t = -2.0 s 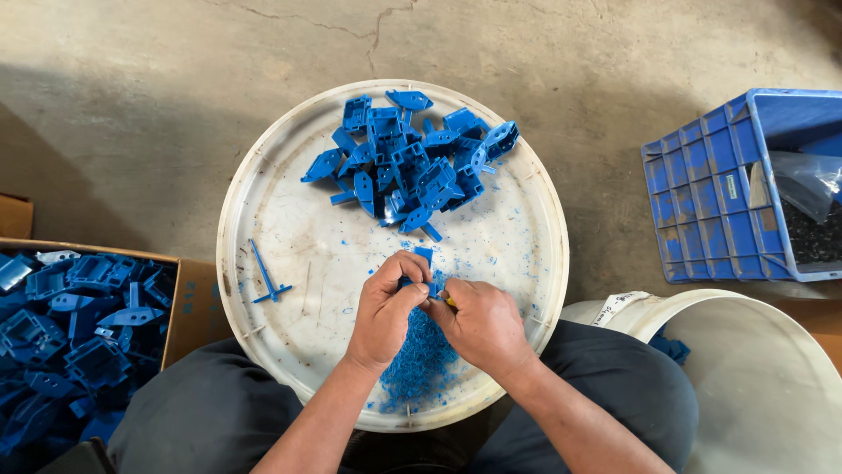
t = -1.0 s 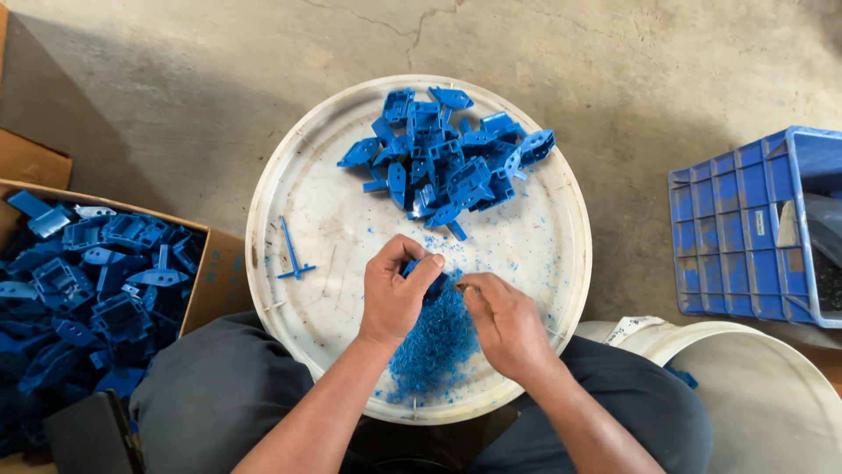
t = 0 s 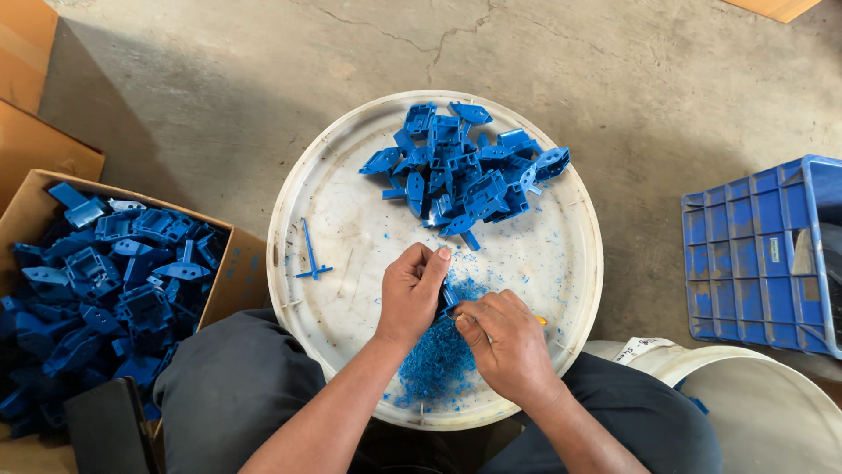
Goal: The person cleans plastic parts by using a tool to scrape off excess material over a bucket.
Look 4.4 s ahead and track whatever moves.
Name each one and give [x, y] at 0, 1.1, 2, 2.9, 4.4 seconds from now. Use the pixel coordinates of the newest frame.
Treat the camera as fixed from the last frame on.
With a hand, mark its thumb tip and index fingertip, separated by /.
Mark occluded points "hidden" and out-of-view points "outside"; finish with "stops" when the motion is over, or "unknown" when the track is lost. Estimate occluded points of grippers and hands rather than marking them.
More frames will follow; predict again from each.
yellow utility knife: [463, 313] [470, 311] [480, 303] [472, 308] [470, 315]
left hand: [446, 251]/[437, 281] [444, 251]/[434, 282] [463, 267]/[447, 289] [463, 268]/[445, 288] [460, 259]/[446, 281]
right hand: [456, 319]/[457, 311] [455, 317]/[463, 296] [440, 341]/[472, 300] [428, 342]/[472, 313] [432, 334]/[472, 323]

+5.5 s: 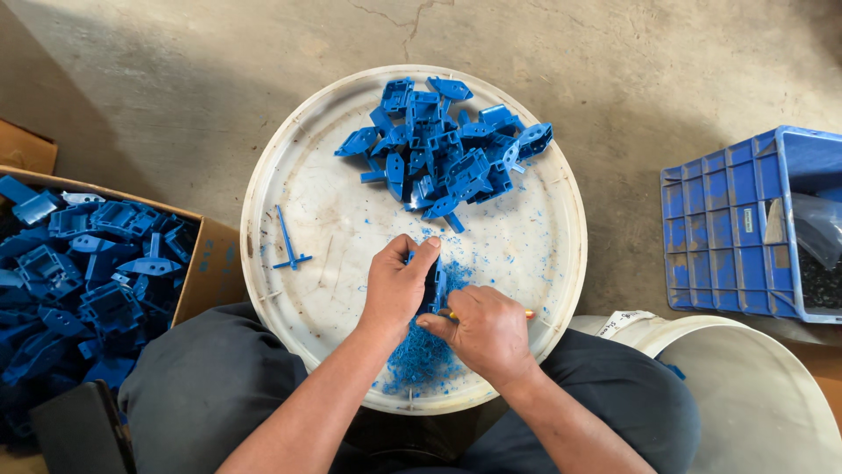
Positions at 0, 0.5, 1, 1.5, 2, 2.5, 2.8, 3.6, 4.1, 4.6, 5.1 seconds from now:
yellow utility knife: [454, 313] [466, 299] [465, 301] [462, 286] [460, 271] [448, 307] [469, 302] [460, 300] [454, 309] [460, 311] [466, 297]
left hand: [434, 242]/[423, 269] [420, 239]/[425, 260] [417, 237]/[424, 259] [425, 239]/[424, 265] [437, 246]/[431, 273] [427, 240]/[424, 267] [419, 234]/[421, 261] [437, 242]/[428, 263] [444, 246]/[431, 264] [438, 239]/[426, 260] [420, 234]/[423, 268]
right hand: [416, 326]/[461, 320] [433, 299]/[466, 314] [436, 294]/[464, 313] [474, 274]/[468, 284] [461, 273]/[466, 279] [451, 301]/[455, 308] [445, 313]/[457, 292] [426, 318]/[454, 299] [421, 321]/[460, 318] [427, 327]/[458, 320] [431, 321]/[460, 294]

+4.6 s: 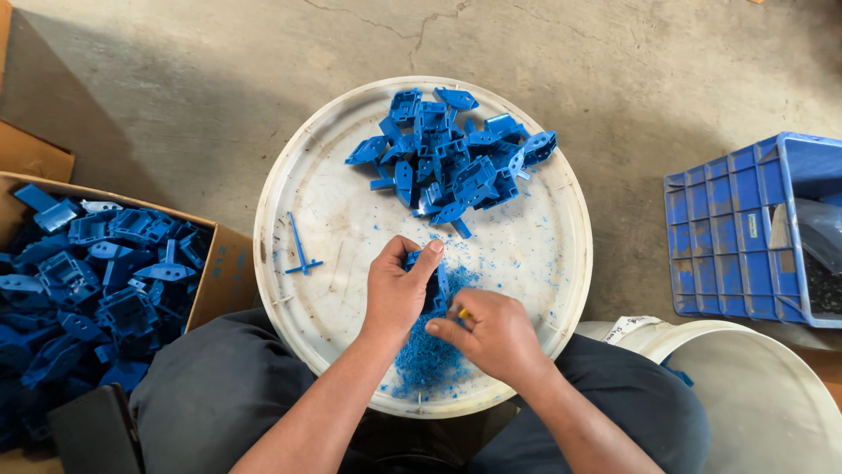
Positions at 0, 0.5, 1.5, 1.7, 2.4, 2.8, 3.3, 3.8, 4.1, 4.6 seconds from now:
blue plastic housing part: [435, 283] [438, 283] [435, 287] [431, 281] [458, 281] [443, 281] [410, 268] [421, 278] stops
yellow utility knife: [463, 313] [469, 299] [459, 309] [461, 319] [464, 296] [458, 304] [428, 295] [437, 297] [429, 299] [436, 296]
left hand: [440, 243]/[429, 264] [422, 237]/[426, 271] [409, 236]/[426, 259] [397, 236]/[428, 258] [455, 270]/[448, 262] [432, 259]/[438, 269] [400, 240]/[395, 243] [410, 252]/[405, 255] stops
right hand: [430, 329]/[461, 322] [434, 324]/[463, 296] [433, 319]/[461, 317] [430, 330]/[468, 331] [446, 302]/[458, 310] [440, 289]/[429, 294] [435, 307]/[420, 296] [442, 308]/[431, 296] [432, 313]/[422, 305] [443, 314]/[438, 300]

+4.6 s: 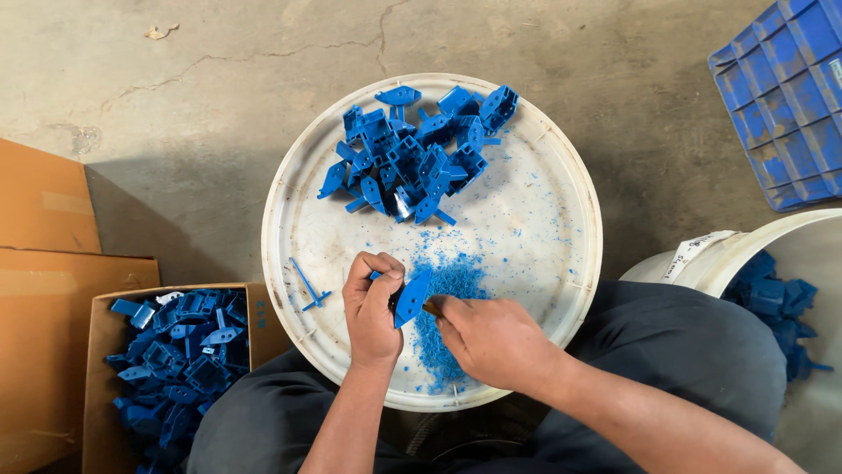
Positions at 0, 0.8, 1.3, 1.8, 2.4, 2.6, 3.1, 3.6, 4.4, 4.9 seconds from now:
blue plastic housing part: [410, 298] [411, 295] [420, 285] [414, 297] [414, 294] [412, 291] [412, 291] [407, 291] [408, 280] [428, 308]
yellow utility knife: [433, 309] [445, 318] [456, 289] [439, 313] [438, 314] [437, 300] [435, 302] [470, 276] [466, 279] [460, 314]
left hand: [393, 276]/[389, 280] [392, 276]/[389, 276] [400, 281]/[401, 256] [402, 280]/[397, 284] [399, 278]/[393, 281] [396, 277]/[393, 280] [393, 275]/[392, 279] [390, 269]/[388, 271] [446, 295]/[416, 258] [456, 340]/[447, 288]
right hand: [440, 326]/[439, 311] [448, 333]/[463, 333] [462, 300]/[450, 307] [445, 327]/[462, 329] [444, 330]/[450, 323] [445, 320]/[446, 300] [449, 327]/[444, 299] [463, 296]/[466, 287] [469, 294]/[459, 269] [463, 326]/[464, 308]

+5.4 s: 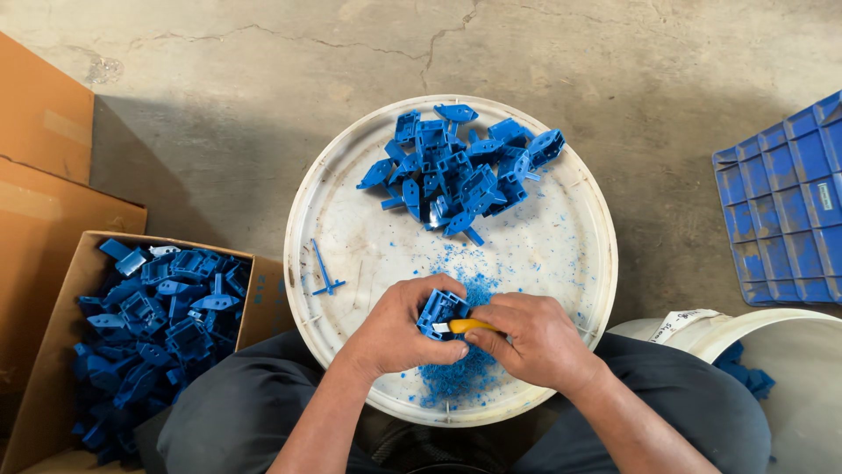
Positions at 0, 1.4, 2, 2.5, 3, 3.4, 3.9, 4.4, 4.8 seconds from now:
blue plastic housing part: [442, 315] [436, 299] [437, 308] [436, 307] [437, 308] stops
yellow utility knife: [466, 325] [463, 298] [469, 312] [467, 312] [465, 313] [466, 305] stops
left hand: [461, 354]/[464, 307] [480, 318]/[448, 280] [474, 340]/[456, 289] [473, 338]/[458, 290] [471, 339]/[457, 296] [476, 327]/[456, 287] [461, 322]/[452, 286] [459, 323]/[456, 286] [462, 326]/[455, 292]
right hand: [470, 338]/[474, 323] [479, 315]/[467, 299] [474, 323]/[476, 309] [473, 322]/[473, 309] [470, 323]/[471, 311] [477, 315]/[472, 302] [475, 303]/[480, 314] [472, 308]/[481, 318] [472, 311]/[468, 297]

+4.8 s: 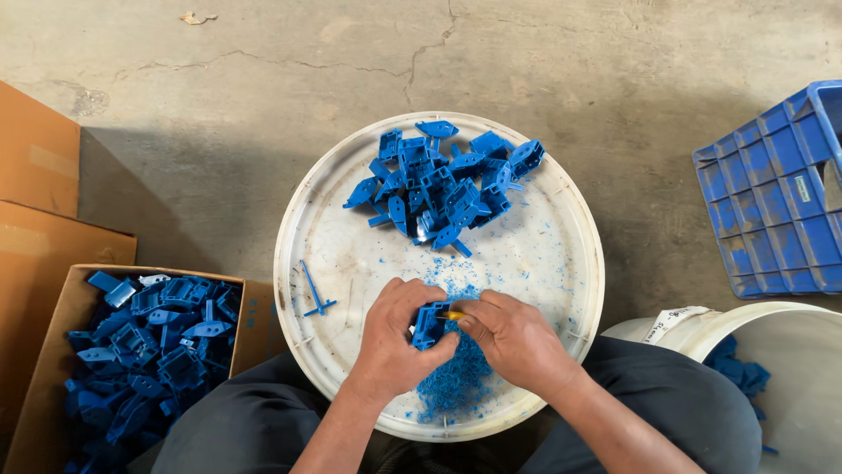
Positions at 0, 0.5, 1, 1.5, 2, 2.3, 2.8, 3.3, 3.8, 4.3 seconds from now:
left hand: [451, 337]/[443, 305] [471, 329]/[436, 291] [476, 336]/[439, 295] [474, 333]/[440, 295] [466, 326]/[435, 289] stops
right hand: [461, 322]/[456, 308] [469, 319]/[455, 290] [463, 314]/[468, 330] [469, 325]/[467, 324] [464, 325]/[460, 317] [473, 319]/[464, 302] stops

